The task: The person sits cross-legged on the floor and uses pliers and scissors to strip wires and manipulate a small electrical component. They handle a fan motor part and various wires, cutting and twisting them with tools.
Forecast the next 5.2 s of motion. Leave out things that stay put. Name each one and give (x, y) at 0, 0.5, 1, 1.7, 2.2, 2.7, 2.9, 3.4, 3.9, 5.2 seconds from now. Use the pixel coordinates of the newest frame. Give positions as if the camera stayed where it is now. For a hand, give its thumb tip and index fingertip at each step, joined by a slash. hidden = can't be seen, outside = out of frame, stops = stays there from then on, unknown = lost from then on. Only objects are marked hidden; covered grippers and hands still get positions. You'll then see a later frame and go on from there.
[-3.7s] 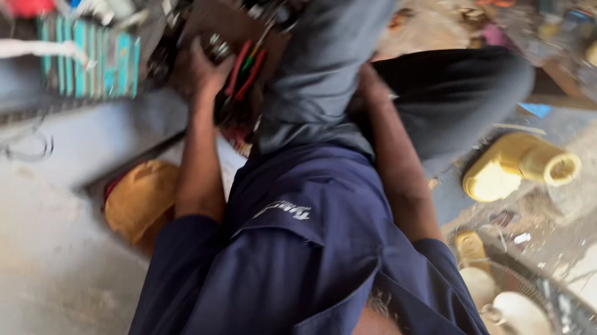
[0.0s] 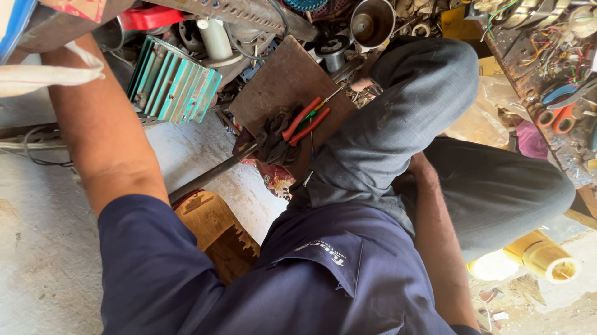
right hand: (380, 146)/(386, 134) (380, 145)/(386, 133) (379, 144)/(385, 131) (392, 141)/(398, 126) (404, 136)/(407, 133) (397, 136)/(415, 123) (409, 129)/(426, 119) (360, 150)/(366, 151) (352, 165)/(355, 164) (412, 201)/(416, 182)

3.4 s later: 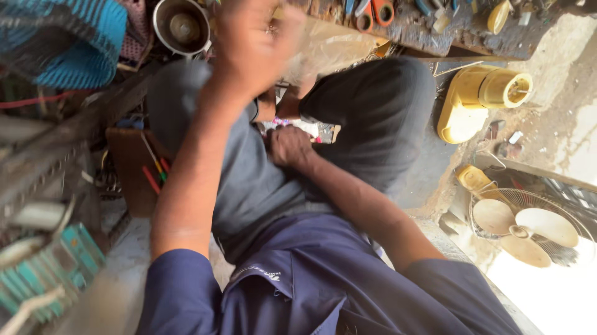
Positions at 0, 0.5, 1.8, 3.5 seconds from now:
left hand: (290, 29)/(286, 8) (306, 101)/(306, 101) (256, 260)/(266, 214) (271, 12)/(274, 7)
right hand: (267, 144)/(275, 138) (273, 158)/(277, 153) (310, 189)/(306, 165) (315, 33)/(318, 26)

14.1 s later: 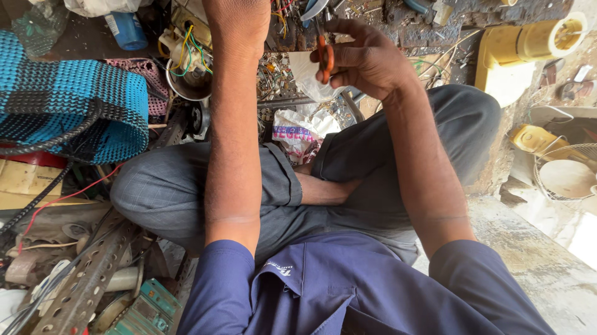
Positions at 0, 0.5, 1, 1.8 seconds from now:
orange-handled scissors: (324, 53) (336, 43) (339, 41) (355, 41)
right hand: (331, 51)/(331, 19) (328, 66)/(330, 21) (331, 67)/(331, 24) (349, 68)/(345, 19)

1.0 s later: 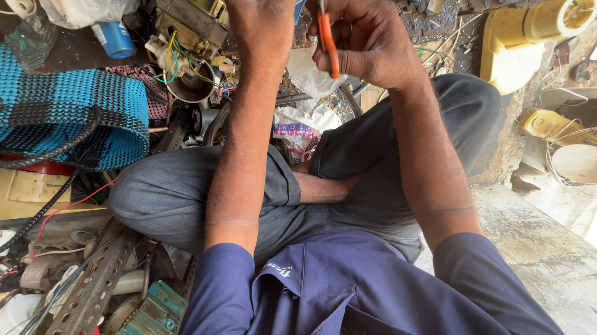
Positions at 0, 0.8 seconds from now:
orange-handled scissors: (326, 37) (342, 37)
left hand: outside outside/(318, 1)
right hand: (320, 65)/(317, 20) (337, 64)/(330, 14)

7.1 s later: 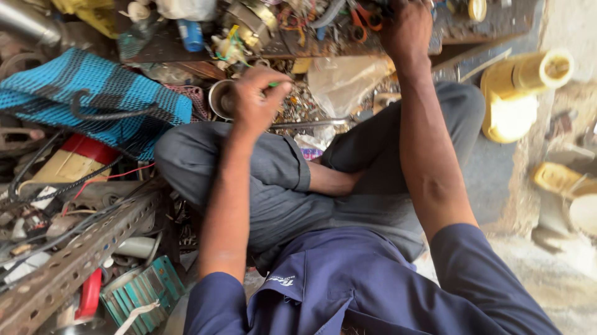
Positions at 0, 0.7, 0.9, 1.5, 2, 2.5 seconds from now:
dark-handled long-nose pliers: hidden outside (402, 17) (319, 94) (322, 96) (329, 98)
short green wire piece: (274, 85) (294, 78) (298, 77) hidden hidden hidden
left hand: (290, 84)/(287, 80) (308, 86)/(303, 82) (308, 77)/(305, 73) (301, 79)/(295, 72) (307, 82)/(296, 77) (309, 84)/(302, 79)
right hand: (387, 9)/outside outside (399, 29)/(390, 40) (319, 115)/(316, 111) (318, 114)/(323, 108) (320, 110)/(344, 117)

